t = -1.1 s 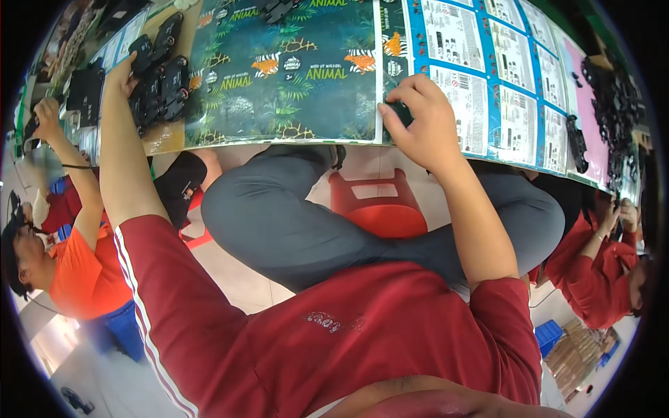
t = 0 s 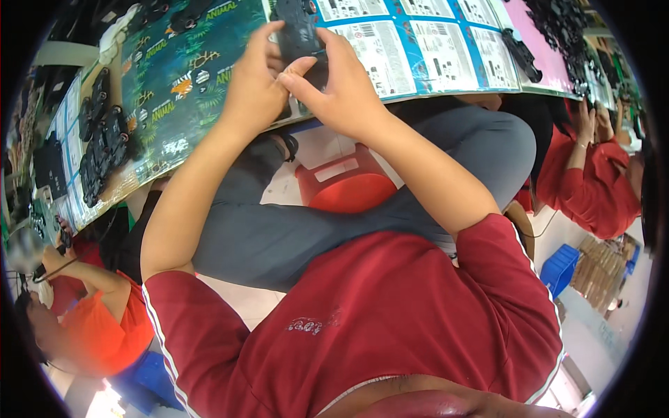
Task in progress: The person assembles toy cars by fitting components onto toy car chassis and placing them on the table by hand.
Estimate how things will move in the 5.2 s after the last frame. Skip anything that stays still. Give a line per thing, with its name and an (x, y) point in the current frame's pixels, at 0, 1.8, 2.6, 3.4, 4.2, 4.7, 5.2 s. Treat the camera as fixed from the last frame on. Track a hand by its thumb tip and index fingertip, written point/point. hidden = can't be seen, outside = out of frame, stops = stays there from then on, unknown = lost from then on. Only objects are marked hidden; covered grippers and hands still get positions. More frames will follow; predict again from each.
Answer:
black toy car chassis: (299, 31) (525, 60) (284, 63) (63, 150) hidden hidden hidden
left hand: (310, 62)/(285, 29) (312, 68)/(315, 53) (273, 48)/(295, 43) (62, 156)/(64, 153) (85, 93)/(76, 84) (208, 21)/(188, 9) (196, 41)/(195, 37)
right hand: (290, 81)/(322, 28) (526, 71)/(536, 56) (325, 113)/(342, 85) (362, 76)/(365, 72) (364, 74)/(367, 71) (366, 76)/(369, 73) (362, 78)/(366, 72)

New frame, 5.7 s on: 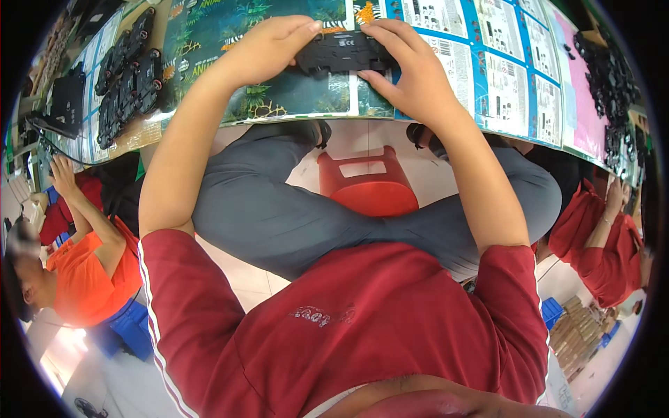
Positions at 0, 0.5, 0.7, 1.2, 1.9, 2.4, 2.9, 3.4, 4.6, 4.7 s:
black toy car chassis: (343, 53) (347, 56) (345, 53) (349, 51) (358, 49) (348, 50) (350, 49) (351, 51) (346, 45) (344, 47)
black toy car body shell: hidden hidden hidden hidden hidden hidden (211, 36) (230, 34) (331, 54) (329, 55)
left hand: (321, 26)/(318, 39) (321, 21)/(319, 30) (327, 19)/(323, 26) (332, 16)/(326, 25) (312, 9)/outside (204, 19)/(179, 28) (202, 41)/(197, 26) (252, 48)/(215, 35) (360, 42)/(347, 13) (360, 47)/(348, 17)
right hand: (367, 72)/(366, 28) (373, 76)/(374, 37) (375, 75)/(375, 38) (376, 72)/(376, 36) (377, 70)/(382, 35) (369, 70)/(376, 37) (370, 70)/(377, 37) (370, 70)/(377, 37) (349, 87)/(379, 52) (347, 89)/(377, 52)

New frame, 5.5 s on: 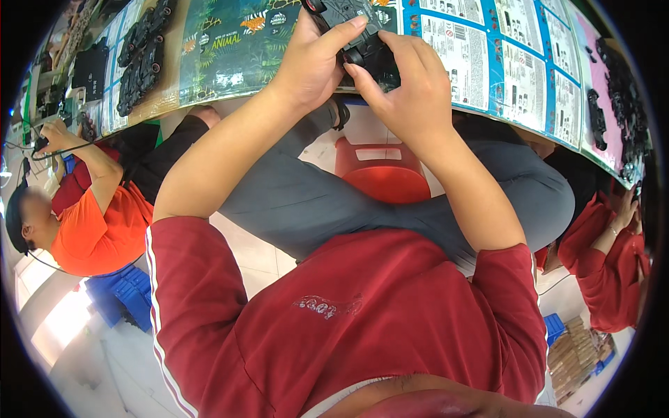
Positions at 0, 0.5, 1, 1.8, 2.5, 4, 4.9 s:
black toy car chassis: (352, 25) (357, 24) (352, 29) (336, 26) (287, 17) (172, 46) (173, 49)
left hand: (362, 16)/outside (358, 11)/outside (359, 15)/outside outside outside (185, 58)/(152, 54) outside
right hand: (357, 69)/(384, 36) (360, 66)/(387, 33) (357, 73)/(379, 37) (354, 71)/(378, 28) (385, 48)/(412, 63) (386, 54)/(400, 60) (395, 45)/(407, 20)

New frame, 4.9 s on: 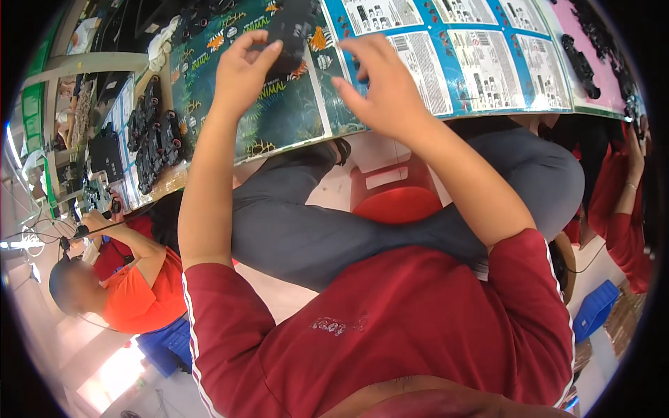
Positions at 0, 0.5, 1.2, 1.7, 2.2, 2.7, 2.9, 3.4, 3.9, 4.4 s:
black toy car chassis: (291, 33) (315, 59) (541, 63) (580, 62) (578, 61) (560, 56) (557, 57) (347, 79) (217, 113) (203, 105)
black toy car body shell: (580, 66) (580, 66) (580, 66) (578, 66) (576, 65) (557, 60) (555, 61) hidden hidden hidden
left hand: (278, 43)/(271, 38) (314, 70)/(312, 63) (349, 100)/(350, 100) (349, 93)/(349, 93) (350, 95)/(348, 96) (360, 102)/(357, 98) (361, 104)/(359, 100) (332, 74)/(357, 67) (205, 110)/(213, 107) (222, 117)/(186, 105)
right hand: (342, 85)/(342, 57) (358, 86)/(351, 42) (538, 89)/(554, 67) (579, 71)/(590, 61) (576, 70)/(586, 59) (561, 70)/(576, 56) (555, 71)/(569, 56) (374, 124)/(378, 70) (404, 104)/(412, 103) (392, 93)/(399, 90)

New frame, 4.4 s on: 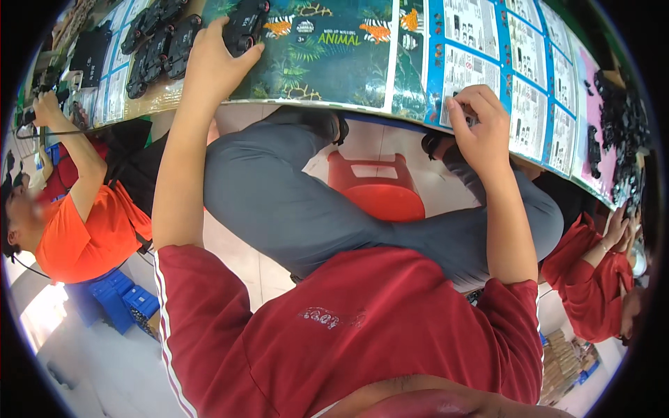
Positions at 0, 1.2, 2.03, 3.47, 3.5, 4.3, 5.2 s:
black toy car chassis: (246, 24) (227, 27) stops
black toy car chassis: hidden (475, 5) (508, 60) (594, 154) (593, 153) (592, 147) (443, 88)
left hand: (261, 46)/(224, 18) (246, 41)/(222, 19) (358, 44)/(359, 31) (348, 37)/(350, 27) (350, 38)/(351, 26) (352, 39)/(354, 26) (455, 100)/(458, 91)
right hand: (453, 102)/(459, 103) (464, 1)/(484, 3) (514, 68)/(534, 55) (592, 156)/(599, 155) (592, 157)/(599, 155) (592, 154)/(601, 151) (441, 134)/(472, 93)

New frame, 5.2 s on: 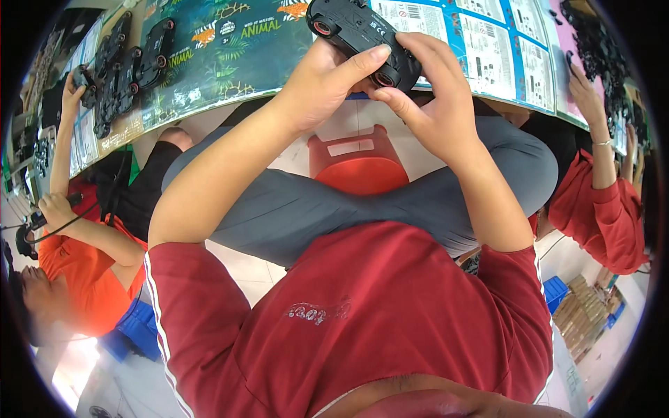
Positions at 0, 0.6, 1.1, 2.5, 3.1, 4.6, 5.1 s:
black toy car chassis: (363, 40) (234, 24) (174, 32) (175, 40) stops
black toy car body shell: hidden hidden hidden (305, 46) (282, 36) (271, 42) hidden
black toy car chassis: hidden hidden hidden hidden outside (269, 27) (262, 26)
left hand: (383, 49)/(391, 40) (228, 10)/(237, 10) (197, 24)/(175, 33) (281, 26)/(292, 16) (280, 33)/(291, 7) (280, 35)/(275, 29) (264, 27)/(271, 5)
right hand: (380, 90)/(403, 37) (420, 72)/(427, 52) (425, 69)/(430, 51) outside outside (326, 53)/(309, 17) (306, 53)/(292, 8)

